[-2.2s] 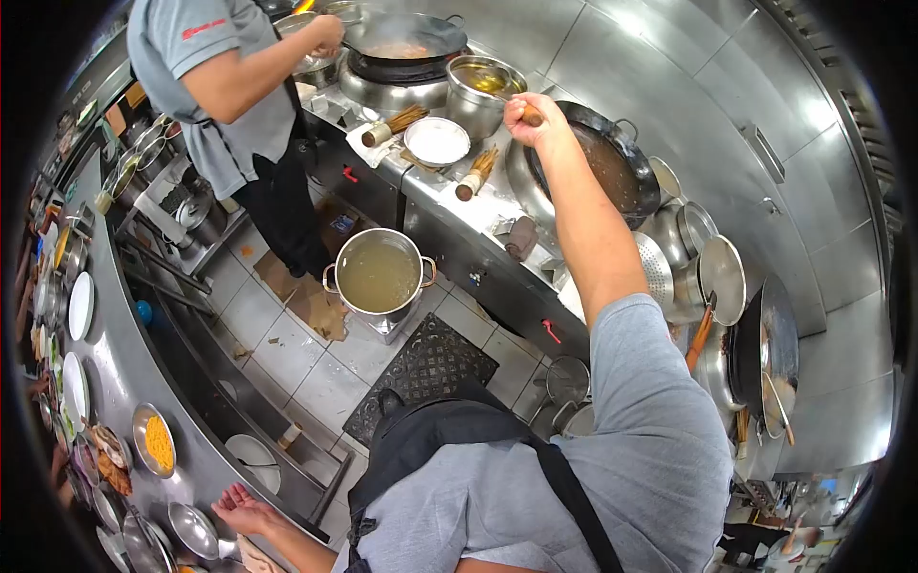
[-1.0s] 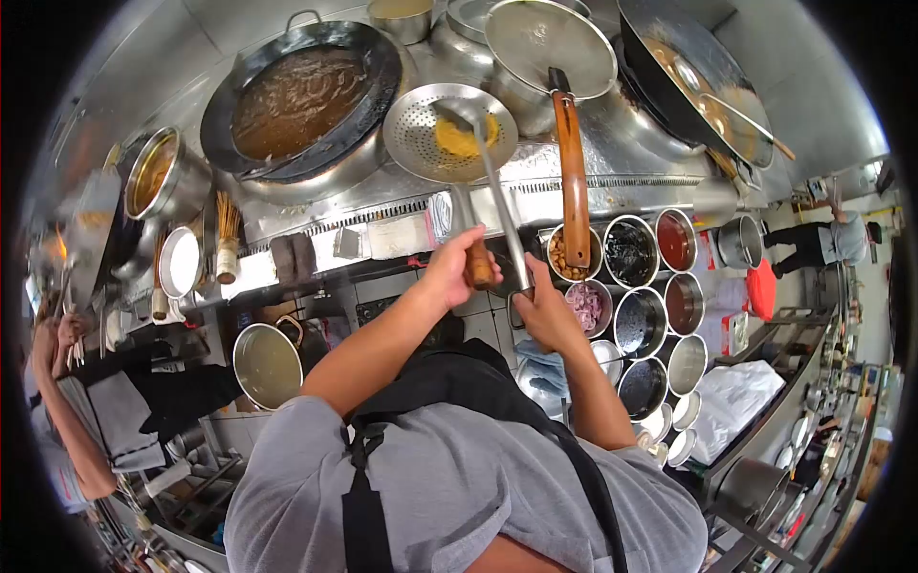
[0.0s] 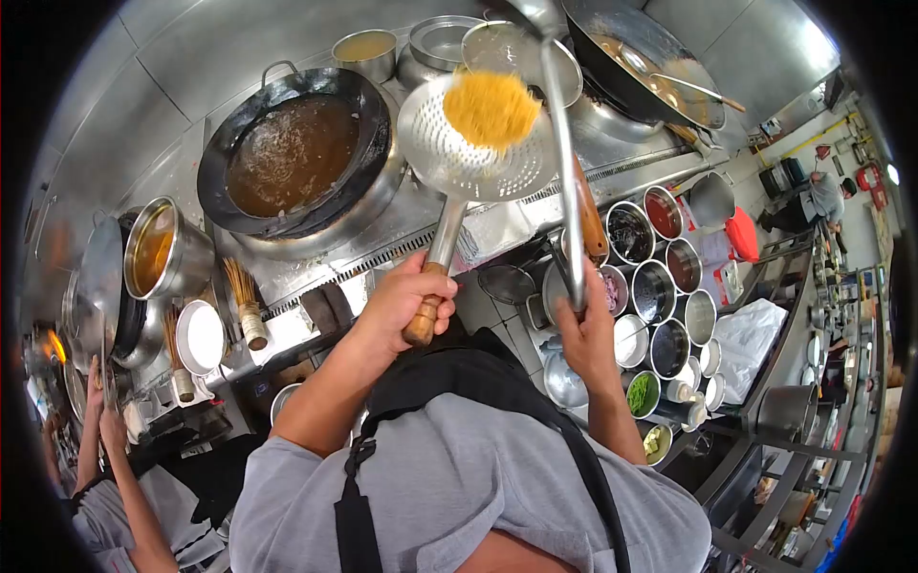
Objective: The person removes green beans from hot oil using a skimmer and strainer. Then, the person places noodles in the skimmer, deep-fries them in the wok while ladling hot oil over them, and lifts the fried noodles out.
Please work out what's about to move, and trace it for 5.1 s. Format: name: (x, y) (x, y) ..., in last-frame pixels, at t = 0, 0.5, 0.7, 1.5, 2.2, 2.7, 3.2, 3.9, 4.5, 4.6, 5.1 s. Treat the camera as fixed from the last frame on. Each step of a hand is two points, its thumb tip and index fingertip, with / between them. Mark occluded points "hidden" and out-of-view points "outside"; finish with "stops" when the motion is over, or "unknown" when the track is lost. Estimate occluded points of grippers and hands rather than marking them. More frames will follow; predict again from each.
perforated steel skimmer with wooden handle: (468, 169) (449, 153) (451, 131) (286, 135) (205, 202) (180, 214) (200, 214) (232, 187) (265, 163) stops
long steel ladle with wooden grip: (564, 158) (561, 147) (538, 162) (470, 108) (344, 143) (178, 227) (183, 230) (379, 154) (482, 216) stops
bunch of thin yellow noodles: (491, 109) (443, 101) (454, 91) (296, 113) (213, 178) (176, 207) (195, 197) (239, 160) (275, 140) stops
left hand: (454, 286)/(448, 264) (439, 278)/(432, 254) (453, 280)/(448, 245) (279, 228)/(284, 221) (246, 247)/(248, 250) (246, 242)/(243, 246) (245, 234)/(252, 235) (256, 239)/(257, 240) stops
right hand: (563, 302)/(587, 257) (567, 288)/(589, 243) (563, 291)/(580, 250) (492, 253)/(502, 207) (356, 252)/(360, 211) (181, 262)/(179, 236) (210, 273)/(194, 237) (395, 253)/(399, 204) (440, 301)/(448, 292) (435, 298)/(443, 296) (451, 294)/(451, 294)

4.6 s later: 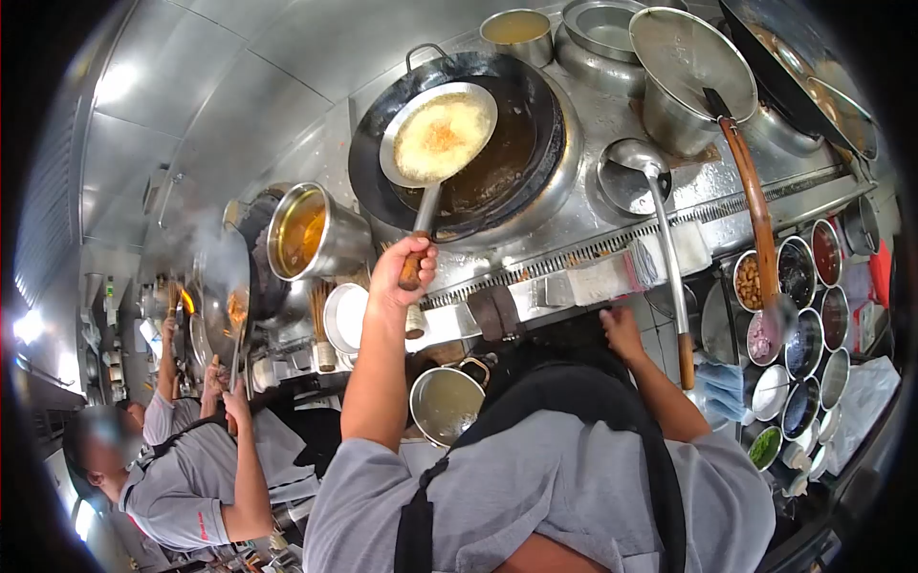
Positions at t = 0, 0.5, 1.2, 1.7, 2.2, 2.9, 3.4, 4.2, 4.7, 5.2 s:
perforated steel skimmer with wooden handle: (435, 166) (432, 162) (427, 166) (417, 171) (417, 172) (413, 175) (406, 176) (404, 191) stops
long steel ladle with wooden grip: (666, 246) (666, 246) (666, 246) (666, 246) (666, 246) (666, 246) (666, 246) (675, 228) (489, 148) (505, 178)
bunch of thin yellow noodles: (442, 136) (437, 132) (427, 135) (414, 141) (415, 143) (412, 146) (402, 155) (393, 165) stops
right hand: (603, 313)/(610, 310) (615, 300)/(614, 299) (623, 292)/(618, 294) (621, 292)/(620, 294) (619, 289)/(619, 293) (580, 313)/(586, 313) (398, 232)/(386, 214) (665, 357)/(677, 327) (501, 218)/(507, 179) (516, 258)/(525, 216)

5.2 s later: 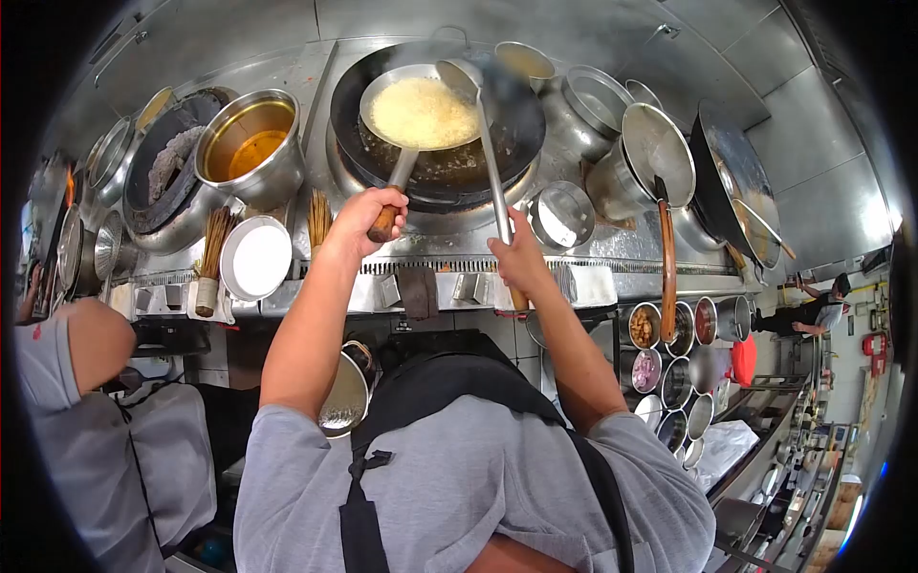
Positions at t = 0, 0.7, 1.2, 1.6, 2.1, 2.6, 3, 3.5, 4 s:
long steel ladle with wooden grip: (492, 172) (463, 206) (493, 104) (318, 98) (362, 54) (540, 88) (489, 126) (488, 139) (485, 144)
bunch of thin yellow noodles: (423, 112) (439, 110) (412, 115) (398, 128) (404, 115) (424, 114) (423, 119) (424, 121) (431, 123)
right hand: (489, 241)/(505, 210) (493, 294)/(493, 255) (523, 206)/(529, 157) (393, 112)/(363, 94) (456, 94)/(419, 51) (610, 173)/(601, 118) (542, 181)/(530, 140) (551, 200)/(533, 159) (554, 211)/(536, 173)

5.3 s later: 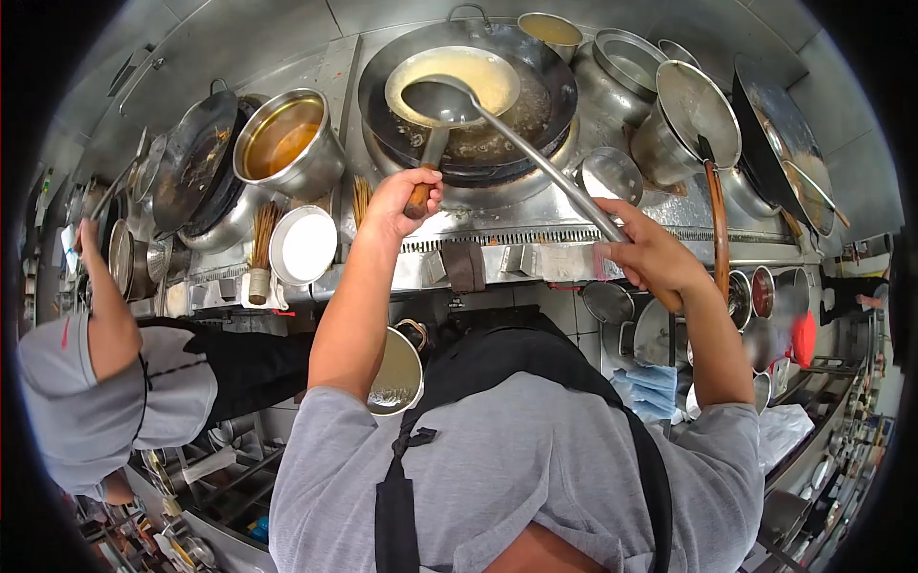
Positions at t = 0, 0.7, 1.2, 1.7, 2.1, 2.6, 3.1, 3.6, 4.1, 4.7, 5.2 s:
long steel ladle with wooden grip: (538, 160) (584, 84) (595, 61) (555, 88) (529, 118) (564, 123) (577, 125) (583, 127) (572, 133) (567, 124) (563, 115)
bunch of thin yellow noodles: (462, 77) (432, 90) stops
right hand: (607, 254)/(598, 211) (699, 125)/(651, 80) (707, 107)/(661, 60) (601, 169)/(604, 127) (547, 189)/(556, 151) (578, 189)/(591, 147) (589, 198)/(599, 158) (599, 203)/(607, 163) (594, 207)/(603, 165) (587, 200)/(596, 162) (592, 199)/(598, 158)

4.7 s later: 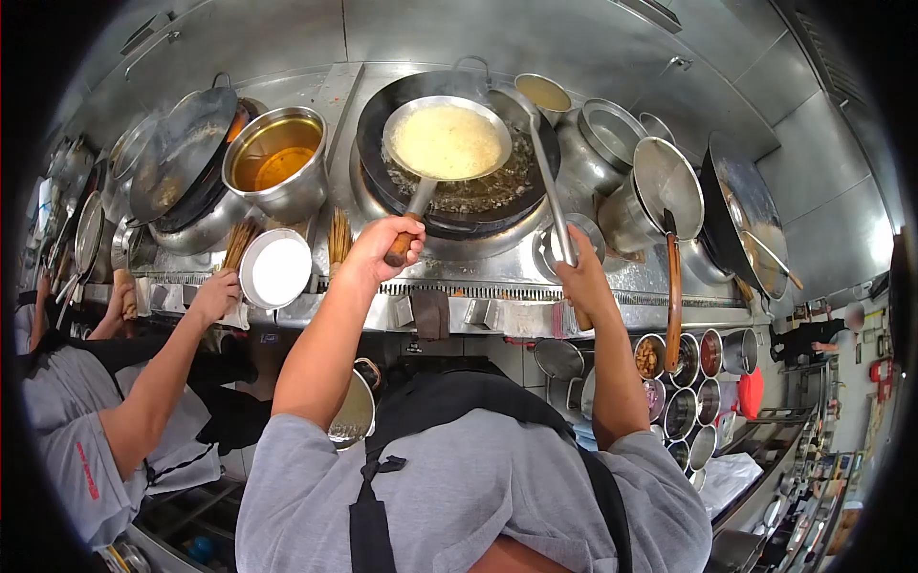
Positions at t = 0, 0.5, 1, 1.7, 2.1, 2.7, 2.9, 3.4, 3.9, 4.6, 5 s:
long steel ladle with wooden grip: (551, 193) (549, 185) (492, 173) (507, 200) (512, 206) (532, 208) (565, 183) (565, 189) (601, 152) (592, 151) (586, 160)
right hand: (558, 266)/(571, 231) (564, 265)/(574, 228) (506, 233)/(515, 198) (508, 268)/(521, 237) (509, 286)/(525, 253) (536, 290)/(549, 251) (595, 279)/(599, 233) (638, 247)/(611, 205) (686, 199)/(655, 160) (684, 183)/(641, 147) (681, 199)/(649, 160)

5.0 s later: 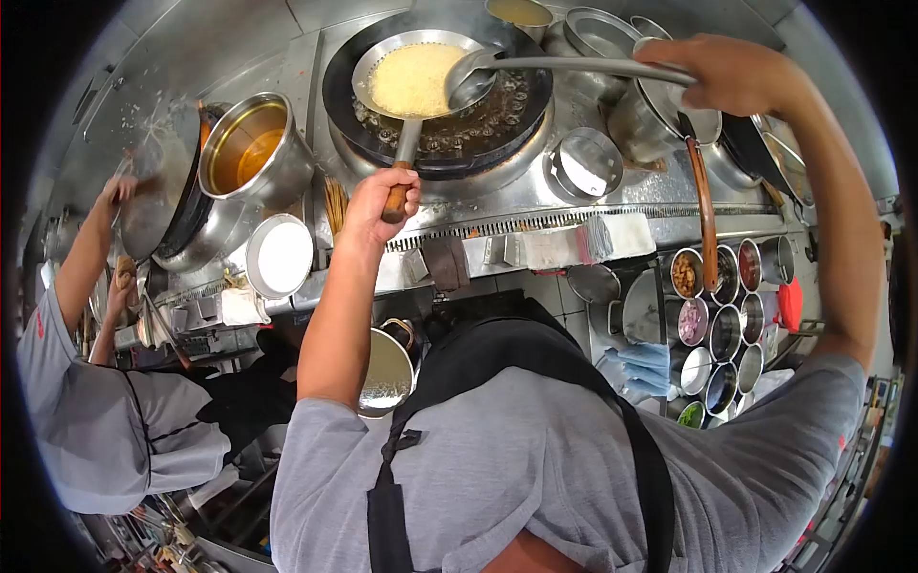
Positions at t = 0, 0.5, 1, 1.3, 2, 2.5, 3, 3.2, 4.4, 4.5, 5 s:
perforated steel skimmer with wooden handle: (416, 107) (420, 109) (422, 106) (429, 97) (436, 88) (436, 99) (428, 108) (427, 109) (436, 98) (432, 97) (415, 100)
long steel ladle with wooden grip: (574, 63) (552, 110) (563, 99) (627, 60) (630, 80) (617, 142) (633, 218) (622, 241) (617, 221) (616, 221) (618, 228)
bunch of thin yellow noodles: (416, 79) (427, 65) (430, 77) (439, 71) (447, 62) (447, 73) (438, 82) (437, 82) (447, 66) (443, 66) (420, 69)
right hand: (697, 95)/(649, 53) (640, 166)/(615, 129) (623, 178)/(621, 134) (632, 112)/(640, 95) (637, 99)/(636, 98) (633, 167)/(628, 156) (622, 296)/(634, 263) (615, 311)/(629, 277) (631, 306)/(644, 276) (631, 304)/(645, 276) (559, 298)/(564, 293)

